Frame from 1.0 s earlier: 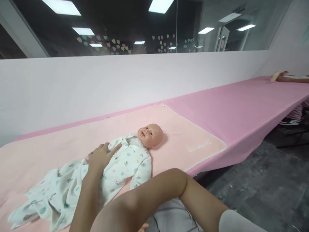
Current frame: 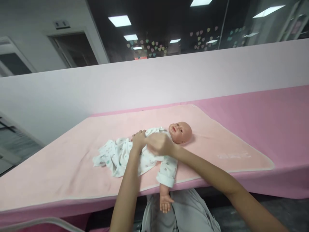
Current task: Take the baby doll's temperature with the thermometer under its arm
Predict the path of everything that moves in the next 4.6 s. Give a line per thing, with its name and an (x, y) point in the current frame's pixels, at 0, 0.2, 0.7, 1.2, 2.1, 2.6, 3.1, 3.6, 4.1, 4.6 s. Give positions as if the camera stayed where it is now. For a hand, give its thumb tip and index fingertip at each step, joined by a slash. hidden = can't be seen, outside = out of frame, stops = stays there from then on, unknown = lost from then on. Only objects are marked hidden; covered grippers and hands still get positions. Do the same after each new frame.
glass thermometer with blue end: hidden hidden hidden (167, 121) (156, 131) (157, 131) (168, 131) (190, 152) stops
left hand: (152, 133)/(147, 134) (151, 131)/(147, 136) (152, 131)/(148, 129) (145, 126)/(143, 120) (147, 132)/(147, 129) (147, 133)/(147, 132) (161, 141)/(160, 127) (162, 139)/(163, 136) (161, 138)/(161, 138) (162, 136)/(163, 131)
right hand: (146, 145)/(142, 143) (165, 133)/(162, 137) (162, 128)/(163, 132) (179, 117)/(176, 119) (168, 131)/(164, 128) (170, 130)/(167, 126) (181, 129)/(179, 124) (198, 163)/(192, 160) (162, 135)/(158, 136) (164, 137)/(158, 132)

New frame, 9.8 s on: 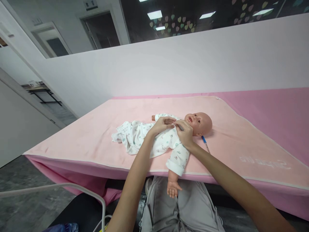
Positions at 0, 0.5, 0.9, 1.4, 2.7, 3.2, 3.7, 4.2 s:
left hand: (175, 127)/(177, 121) (175, 126)/(177, 120) (174, 125)/(177, 122) (163, 127)/(165, 127) (163, 131)/(165, 129) (161, 128)/(164, 126) (166, 130)/(165, 130) (173, 125)/(175, 125)
right hand: (178, 125)/(173, 125) (178, 124)/(173, 123) (180, 124)/(174, 121) (167, 128)/(163, 127) (165, 125)/(164, 123) (182, 118)/(179, 114) (181, 120)/(176, 117) (179, 127)/(174, 123)

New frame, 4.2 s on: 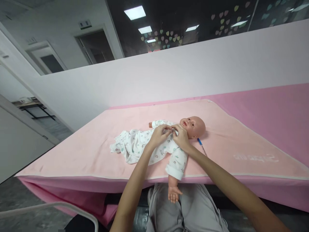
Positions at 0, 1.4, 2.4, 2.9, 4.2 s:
left hand: (169, 130)/(171, 130) (170, 131)/(173, 126) (151, 147)/(151, 140) (152, 144)/(152, 139) (151, 141)/(154, 139)
right hand: (175, 132)/(170, 129) (177, 129)/(172, 129) (152, 143)/(150, 143) (155, 138)/(154, 139) (153, 138)/(152, 137)

